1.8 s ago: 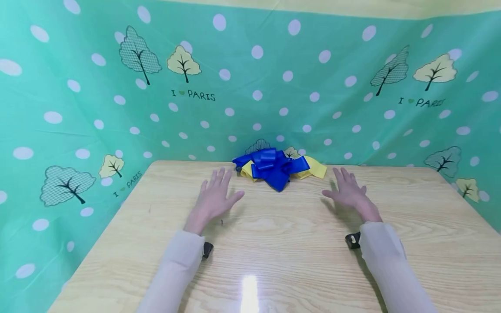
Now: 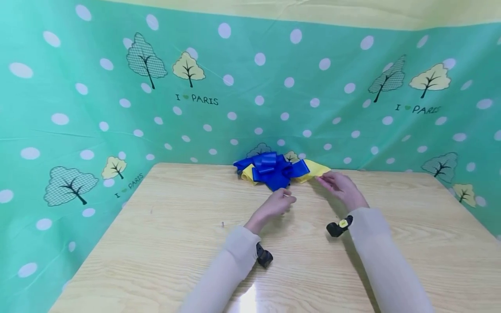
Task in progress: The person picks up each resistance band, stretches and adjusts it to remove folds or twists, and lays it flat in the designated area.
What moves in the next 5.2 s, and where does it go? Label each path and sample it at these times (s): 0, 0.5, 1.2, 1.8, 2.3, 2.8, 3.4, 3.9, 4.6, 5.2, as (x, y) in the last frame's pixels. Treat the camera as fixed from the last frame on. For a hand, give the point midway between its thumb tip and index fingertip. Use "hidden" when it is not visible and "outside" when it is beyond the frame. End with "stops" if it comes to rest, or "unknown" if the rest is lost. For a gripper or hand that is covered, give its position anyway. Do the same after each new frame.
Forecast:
yellow resistance band: (313, 170) (310, 183) (307, 193) (304, 204) (307, 210) (304, 213) (291, 218) (269, 221) (240, 230) (232, 237)
left hand: (292, 197) (308, 201) (300, 210) (299, 225) (300, 236) (295, 248) (283, 268) (257, 281) (220, 298) (212, 302)
right hand: (319, 176) (318, 193) (306, 214) (302, 200) (305, 184) (305, 177) (293, 171) (271, 170) (241, 182) (242, 184)

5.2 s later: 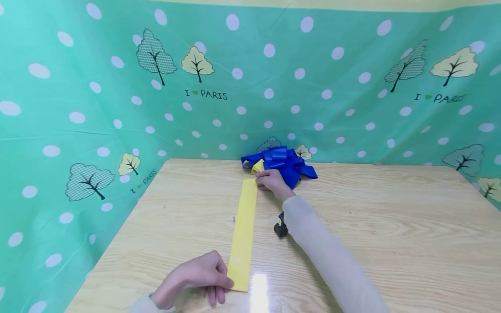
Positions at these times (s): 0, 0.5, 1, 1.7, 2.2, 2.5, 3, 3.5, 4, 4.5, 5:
blue resistance band: hidden hidden hidden (295, 168) (305, 170) (302, 170) (302, 168) (300, 166) (298, 178) (292, 186) (290, 182)
left hand: (225, 295) (224, 293) (222, 294) (240, 247) (268, 235) (280, 232) (295, 229) (308, 221) (305, 210) (295, 209) (291, 204)
right hand: (253, 179) (253, 182) (259, 180) (301, 166) (319, 171) (311, 175) (309, 171) (313, 160) (305, 196) (297, 212) (296, 195)

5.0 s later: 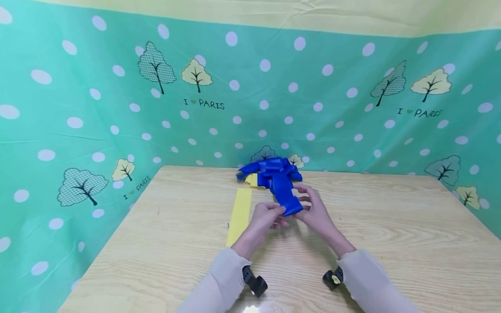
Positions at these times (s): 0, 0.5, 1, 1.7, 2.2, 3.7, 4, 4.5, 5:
blue resistance band: (283, 189) (283, 181) (287, 176) (289, 190) (291, 194) (290, 205) (290, 214) (289, 227) (284, 234)
left hand: (284, 210) (273, 189) (287, 179) (289, 185) (292, 205) (237, 219) (235, 210) (238, 195) (247, 186)
right hand: (290, 201) (285, 183) (284, 168) (287, 155) (294, 149) (335, 179) (334, 199) (332, 236) (317, 268)

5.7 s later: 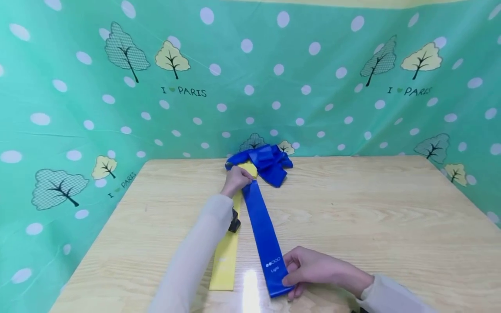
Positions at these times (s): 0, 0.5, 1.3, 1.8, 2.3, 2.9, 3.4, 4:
blue resistance band: (265, 233) (255, 229) stops
left hand: (248, 181) (250, 175) (251, 175) (244, 174) (245, 170) (237, 174) (236, 169) (244, 171)
right hand: (278, 286) (255, 281) (262, 287) (269, 258) (278, 206) (260, 180) (254, 177) (255, 177)

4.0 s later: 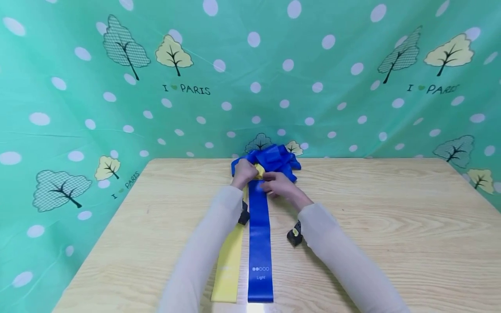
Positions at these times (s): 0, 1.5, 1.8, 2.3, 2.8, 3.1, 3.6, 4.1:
yellow resistance band: (260, 171) (275, 167) (269, 173) (273, 180) (282, 183) (289, 183) (285, 187) (270, 192)
left hand: (249, 173) (266, 161) (263, 161) (267, 159) (277, 158) (285, 157) (280, 157) (256, 155)
right hand: (260, 179) (273, 163) (268, 180) (272, 198) (280, 207) (285, 209) (283, 215) (271, 221)

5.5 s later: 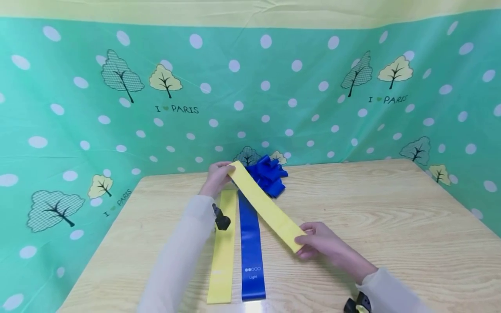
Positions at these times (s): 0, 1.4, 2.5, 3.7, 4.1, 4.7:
yellow resistance band: (267, 209) (279, 197) (283, 206) (287, 206) (288, 210) (290, 211)
left hand: (230, 166) (225, 190) (228, 199) (234, 204) (232, 201) (240, 225)
right hand: (292, 240) (331, 198) (333, 200) (336, 196) (338, 201) (334, 186)

